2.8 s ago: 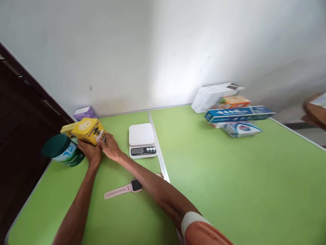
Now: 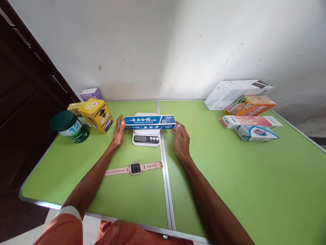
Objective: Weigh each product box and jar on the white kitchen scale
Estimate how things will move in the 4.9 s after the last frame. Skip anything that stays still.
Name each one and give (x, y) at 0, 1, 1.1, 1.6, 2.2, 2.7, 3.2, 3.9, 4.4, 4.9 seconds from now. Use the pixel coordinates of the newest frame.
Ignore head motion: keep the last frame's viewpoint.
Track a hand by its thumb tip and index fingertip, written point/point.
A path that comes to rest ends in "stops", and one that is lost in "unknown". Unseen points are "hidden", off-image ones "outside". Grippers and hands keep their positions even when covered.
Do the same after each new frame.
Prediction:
blue toothpaste box: (150, 122) (150, 122) (150, 122) (150, 122) (149, 122) (150, 123) (136, 136) (86, 162) (81, 150) (74, 145)
left hand: (123, 121)/(123, 115) (126, 123)/(128, 119) (126, 123)/(128, 119) (127, 123)/(128, 119) (131, 125)/(125, 116) (134, 127)/(127, 119) (108, 145)/(101, 132) (56, 176)/(55, 168) (58, 160)/(52, 153) (68, 157)/(45, 152)
right hand: (179, 125)/(171, 123) (177, 126)/(169, 125) (177, 126)/(169, 125) (177, 126)/(169, 125) (172, 126)/(168, 119) (172, 128)/(167, 122) (152, 142)/(152, 130) (102, 166)/(101, 152) (95, 161)/(94, 146) (96, 160)/(95, 145)

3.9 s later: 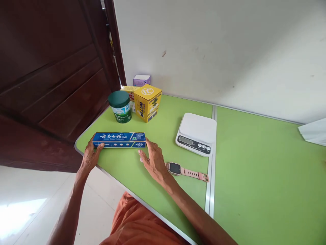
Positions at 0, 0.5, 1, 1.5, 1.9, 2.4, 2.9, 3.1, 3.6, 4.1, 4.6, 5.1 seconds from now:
blue toothpaste box: (119, 140) (116, 128) (112, 122) stops
white and blue soap box: outside outside outside outside outside outside outside (292, 159) (198, 124) (202, 125) stops
left hand: (103, 142)/(100, 134) (103, 129)/(98, 121) (111, 129)/(95, 119) (183, 156)/(183, 140) (311, 208)/outside outside (308, 190)/(310, 170) (269, 164)/(270, 143) (194, 129)/(186, 115) (195, 130)/(190, 115) (184, 120)/(178, 110) (187, 122)/(182, 114)
right hand: (140, 150)/(141, 136) (132, 143)/(134, 129) (133, 141)/(135, 128) (189, 158)/(184, 147) outside outside outside outside/(316, 162) (213, 128)/(208, 121) (217, 130)/(213, 124) (231, 132)/(218, 127) (232, 132)/(217, 128)

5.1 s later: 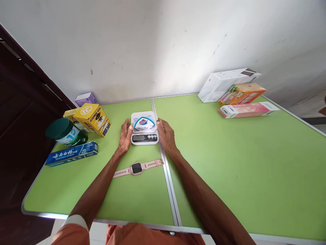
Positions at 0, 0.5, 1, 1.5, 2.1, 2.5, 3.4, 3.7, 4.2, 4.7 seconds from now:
white and blue soap box: (144, 123) (144, 123) (144, 123) (144, 123) (144, 123) (144, 123) (101, 145) (73, 153) (69, 154) (67, 151)
left hand: (130, 126)/(129, 119) (131, 126)/(131, 120) (132, 126)/(133, 121) (133, 127)/(133, 121) (141, 129)/(134, 119) (145, 130)/(136, 118) (105, 151)/(94, 141) (77, 158)/(67, 150) (70, 158)/(63, 149) (101, 149)/(100, 146)
right hand: (158, 121)/(154, 120) (157, 122)/(154, 120) (157, 122)/(154, 120) (156, 122)/(154, 120) (155, 122)/(151, 118) (152, 125)/(150, 120) (110, 146)/(109, 136) (80, 154)/(81, 145) (73, 156)/(77, 148) (107, 152)/(106, 145)

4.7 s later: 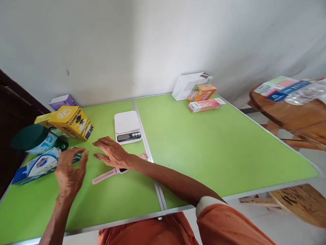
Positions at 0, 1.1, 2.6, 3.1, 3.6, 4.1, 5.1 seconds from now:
long pink and white box: (206, 105) (205, 103) (129, 121) stops
left hand: (87, 153)/(85, 151) (201, 109)/(193, 100) (122, 127)/(117, 118) (102, 124)/(107, 118) unknown
right hand: (93, 156)/(91, 149) (223, 97)/(225, 99) (144, 120)/(143, 118) (149, 118)/(144, 122) (149, 118)/(144, 122) (149, 118)/(144, 123) (144, 120)/(140, 115)

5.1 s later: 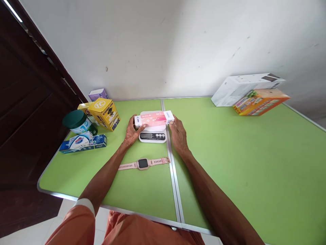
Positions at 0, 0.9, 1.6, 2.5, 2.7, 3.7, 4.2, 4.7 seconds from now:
long pink and white box: (154, 120) (121, 129) (80, 132) (86, 136) (79, 135) stops
orange box: (260, 102) (260, 102) (260, 102) (260, 102) (260, 102) (260, 102) (265, 100) (238, 110)
left hand: (147, 124)/(138, 115) (108, 140)/(97, 127) (64, 142)/(56, 132) (71, 146)/(61, 137) (65, 147)/(36, 138) (225, 125)/(215, 109) (223, 120)/(217, 109) (234, 126)/(217, 106)
right hand: (172, 121)/(168, 115) (141, 134)/(137, 121) (88, 135)/(90, 124) (95, 141)/(97, 128) (100, 141)/(102, 127) (283, 114)/(283, 118) (304, 88)/(269, 98) (272, 100)/(245, 109)

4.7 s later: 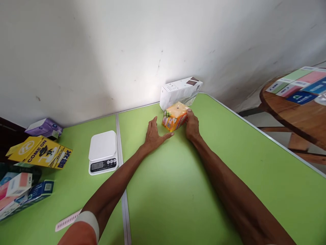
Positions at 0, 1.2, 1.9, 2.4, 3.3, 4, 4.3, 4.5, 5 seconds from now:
orange box: (175, 116) (98, 138) (94, 144) stops
left hand: (174, 134)/(159, 116) (96, 147)/(94, 136) (87, 154)/(83, 137) (85, 155)/(86, 142) (85, 155)/(87, 142) (93, 157)/(88, 142) (99, 153)/(88, 139) (101, 152)/(93, 138) (103, 149)/(96, 138)
right hand: (190, 107)/(179, 115) (95, 146)/(99, 141) (116, 142)/(118, 134) (114, 143)/(115, 139) (112, 144)/(113, 147) (112, 145)/(112, 140) (105, 149)/(108, 137) (103, 148)/(105, 140) (100, 149)/(107, 148)

